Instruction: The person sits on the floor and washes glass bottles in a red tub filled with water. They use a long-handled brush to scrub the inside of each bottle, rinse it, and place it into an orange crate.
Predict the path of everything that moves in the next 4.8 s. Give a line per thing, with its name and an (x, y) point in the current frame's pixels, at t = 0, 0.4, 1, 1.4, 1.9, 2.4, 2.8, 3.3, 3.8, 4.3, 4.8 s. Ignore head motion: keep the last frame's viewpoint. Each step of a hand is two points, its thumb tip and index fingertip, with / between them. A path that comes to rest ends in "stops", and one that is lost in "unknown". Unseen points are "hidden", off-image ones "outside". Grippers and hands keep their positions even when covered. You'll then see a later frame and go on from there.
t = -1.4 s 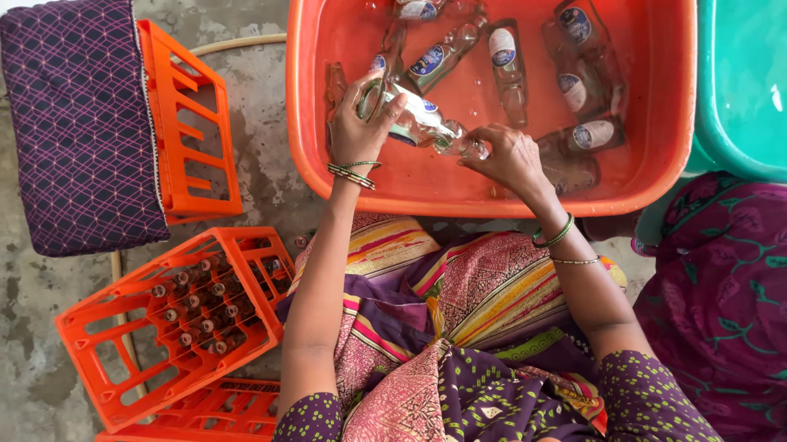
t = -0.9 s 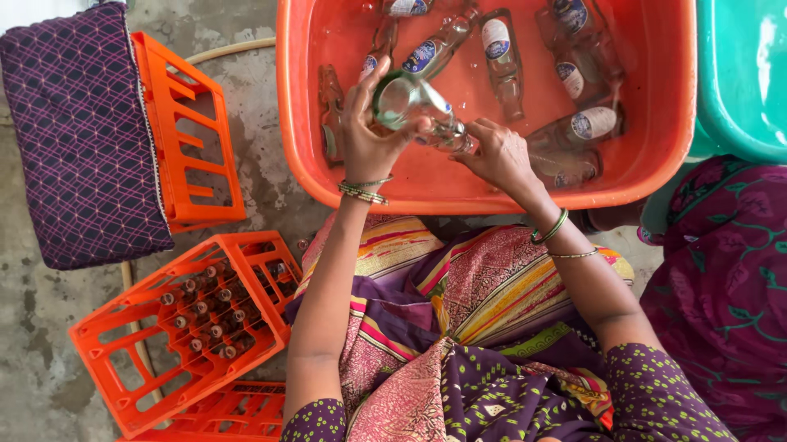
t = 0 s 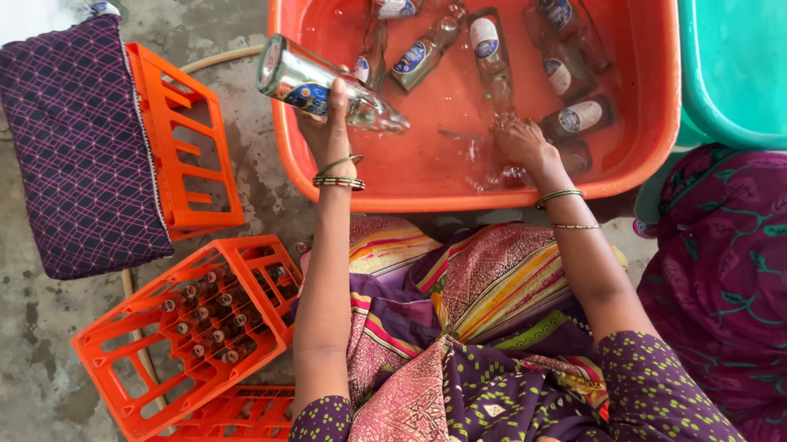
clear glass bottle with blue label: (327, 91) (314, 90) (315, 91) (306, 90) (339, 90) (346, 93) (345, 95) (353, 102) (386, 148) (326, 74) (297, 73)
twisted-wire bottle brush: (492, 144) (477, 136) (465, 118) (470, 115) (450, 125) (448, 125) (445, 136) (439, 151) (460, 129) (458, 130) (444, 139)
left hand: (336, 82)/(316, 72) (280, 77)/(304, 67) (282, 82)/(300, 67) (270, 85)/(290, 66) (326, 95)/(334, 59) (334, 104)/(342, 61) (353, 118)/(341, 57) (377, 132)/(361, 63) (409, 161)/(388, 72) (353, 83)/(303, 54) (293, 85)/(265, 57)
right hand: (493, 151)/(495, 136) (479, 139)/(478, 133) (463, 121)/(466, 113) (469, 119)/(473, 112) (449, 129)/(453, 124) (445, 132)/(449, 121) (443, 140)/(458, 125) (436, 153)/(438, 148) (454, 127)/(465, 121) (454, 129)/(459, 121) (441, 145)/(442, 137)

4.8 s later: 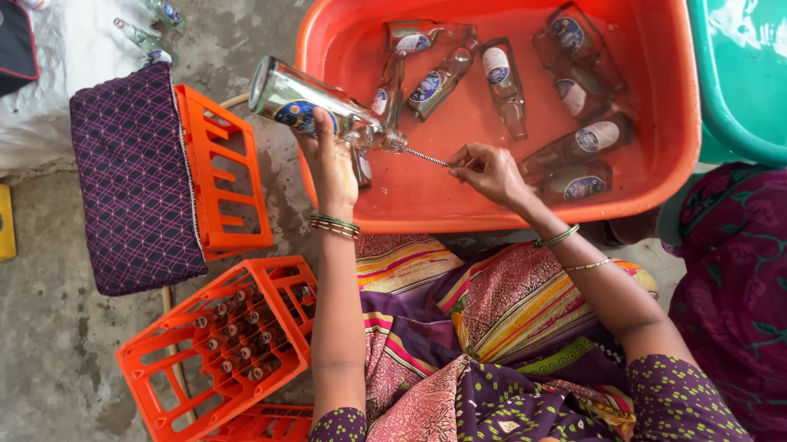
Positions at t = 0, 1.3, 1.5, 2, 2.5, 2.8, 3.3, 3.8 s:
clear glass bottle with blue label: (322, 110) (355, 108) (339, 101) (318, 111) (306, 113) (322, 109) (303, 115) (301, 115)
twisted-wire bottle brush: (457, 167) (450, 171) (453, 172) (455, 174) (460, 174) (457, 177) (464, 173) (463, 182)
left hand: (319, 121)/(294, 97) (360, 124)/(328, 88) (346, 118)/(313, 90) (336, 121)/(291, 96) (333, 125)/(283, 98) (355, 129)/(291, 95) (323, 126)/(280, 102) (323, 127)/(280, 102)

